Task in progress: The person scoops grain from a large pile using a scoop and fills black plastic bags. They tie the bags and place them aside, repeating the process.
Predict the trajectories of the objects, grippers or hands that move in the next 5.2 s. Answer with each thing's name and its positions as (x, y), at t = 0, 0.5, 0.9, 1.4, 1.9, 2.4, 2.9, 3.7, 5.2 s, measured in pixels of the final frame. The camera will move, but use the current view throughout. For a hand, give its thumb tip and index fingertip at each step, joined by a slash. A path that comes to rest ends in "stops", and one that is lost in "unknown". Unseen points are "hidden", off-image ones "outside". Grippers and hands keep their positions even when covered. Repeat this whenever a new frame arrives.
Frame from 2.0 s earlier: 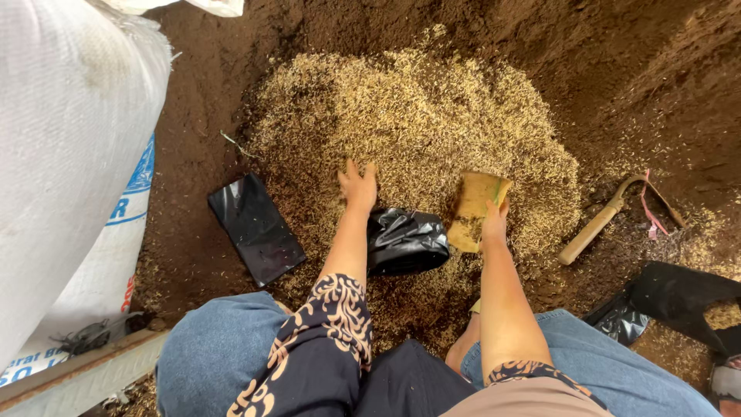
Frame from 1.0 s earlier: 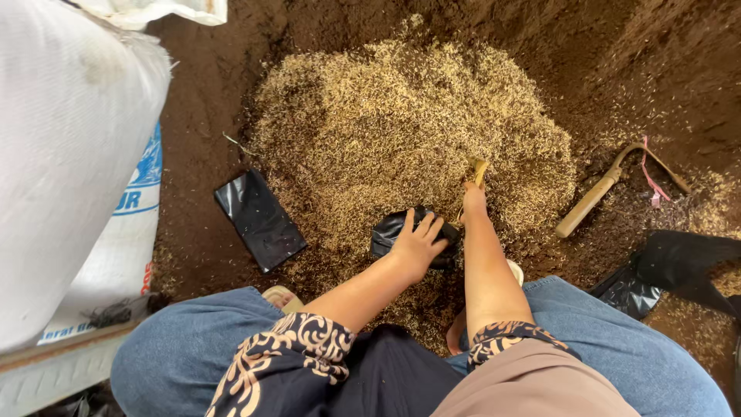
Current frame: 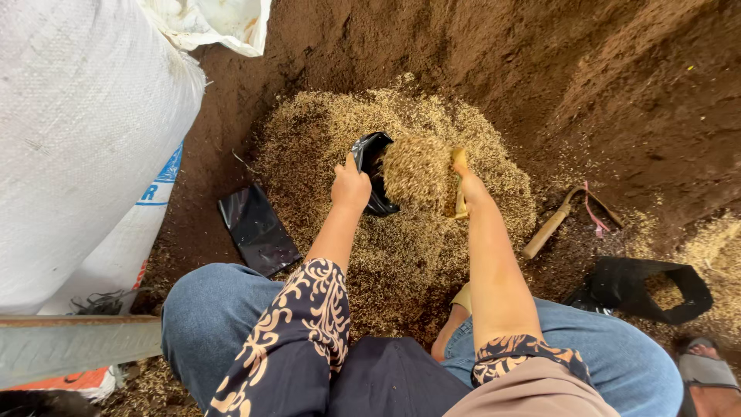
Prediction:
yellow plastic scoop: (440, 180) (422, 189) (390, 178) (448, 161) (442, 174) (471, 188) (471, 188) (471, 188) (459, 220)
black plastic planting bag: (374, 174) (370, 192) (358, 201) (355, 204) (355, 202) (361, 198) (381, 198) (381, 194) (401, 189)
left hand: (357, 174)/(346, 155) (379, 198)/(375, 185) (352, 193)/(349, 196) (336, 194)/(337, 197) (339, 191)/(329, 187) (333, 183)/(334, 182) (352, 189)/(348, 184) (354, 178)/(341, 173) (393, 231)/(371, 243)
right hand: (456, 168)/(462, 173) (425, 172)/(447, 180) (373, 181)/(415, 160) (440, 156)/(487, 149) (437, 176)/(457, 156) (386, 189)/(388, 192) (412, 204)/(417, 201) (410, 189)/(417, 188) (471, 228)/(486, 220)

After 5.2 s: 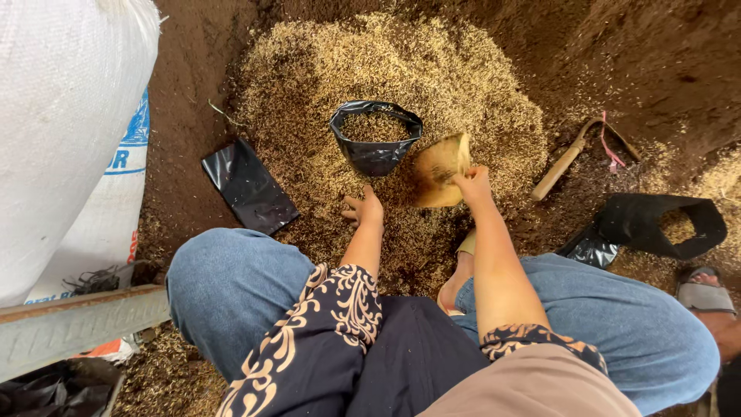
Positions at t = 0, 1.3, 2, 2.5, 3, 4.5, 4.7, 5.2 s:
yellow plastic scoop: (440, 171) (458, 162) (375, 124) (445, 115) (458, 151) stops
black plastic planting bag: (375, 138) (372, 143) (336, 149) (357, 148) (359, 152) (385, 144) stops
left hand: (367, 186)/(344, 200) (413, 156)/(405, 137) (361, 191)/(362, 179) (326, 142)/(321, 141) (320, 114)/(321, 116) (383, 155)/(379, 159) (358, 151)/(361, 151) (356, 151)/(355, 153)
right hand: (452, 180)/(469, 170) (474, 173)/(483, 158) (381, 138)/(414, 99) (431, 130)/(482, 102) (394, 143)/(398, 143) (380, 140)/(372, 140) (379, 151)/(376, 146) (411, 108)/(400, 119)

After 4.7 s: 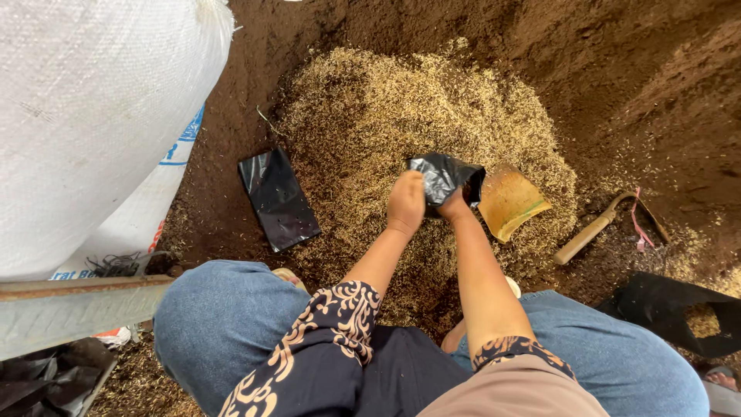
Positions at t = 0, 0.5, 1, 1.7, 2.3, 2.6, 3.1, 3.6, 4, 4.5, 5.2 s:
black plastic planting bag: (445, 182) (437, 181) (441, 182) (442, 181) (430, 182) (429, 178) (400, 168) (411, 159) (406, 153) (401, 152) (415, 165)
left hand: (415, 182)/(418, 181) (406, 177)/(404, 178) (405, 190)/(405, 195) (417, 200)/(411, 193) (388, 184)/(386, 187) (391, 171)/(394, 178) (375, 176)/(382, 180) (377, 173)/(384, 181) (370, 177)/(376, 183) (385, 192)/(379, 195) (375, 180)/(376, 176)
right hand: (429, 181)/(425, 175) (472, 147)/(455, 154) (471, 145)/(456, 150) (449, 161)/(450, 167) (433, 195)/(451, 193) (449, 172)/(453, 186) (398, 161)/(410, 142) (400, 135)/(405, 125) (420, 155)/(420, 154) (433, 134)/(433, 138) (410, 145)/(410, 146)

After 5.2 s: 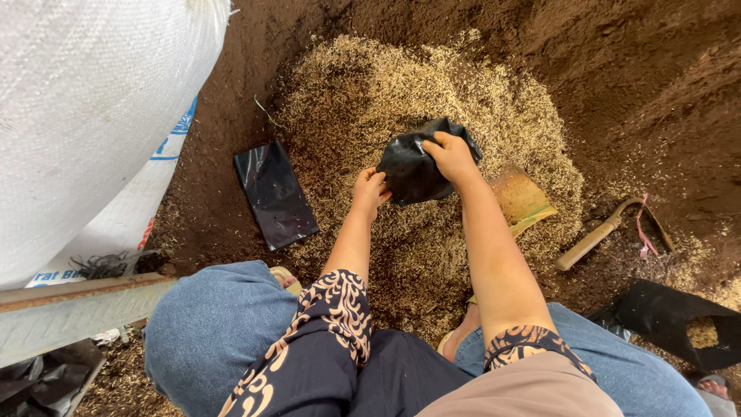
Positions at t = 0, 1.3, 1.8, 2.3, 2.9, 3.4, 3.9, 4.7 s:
black plastic planting bag: (425, 162) (431, 183) (425, 186) (417, 180) (432, 185) (436, 179) (415, 179) (419, 178)
left hand: (382, 174)/(383, 169) (396, 181)/(391, 177) (398, 184)/(393, 202) (387, 189)/(380, 193) (408, 170)/(411, 165) (404, 166)/(405, 167) (367, 160)/(368, 159) (387, 169)/(381, 167)
right hand: (423, 142)/(422, 142) (431, 168)/(426, 171) (411, 165)/(413, 175) (404, 151)/(407, 157) (459, 191)/(448, 185) (410, 175)/(407, 177) (403, 189)/(394, 162) (422, 153)/(404, 158)

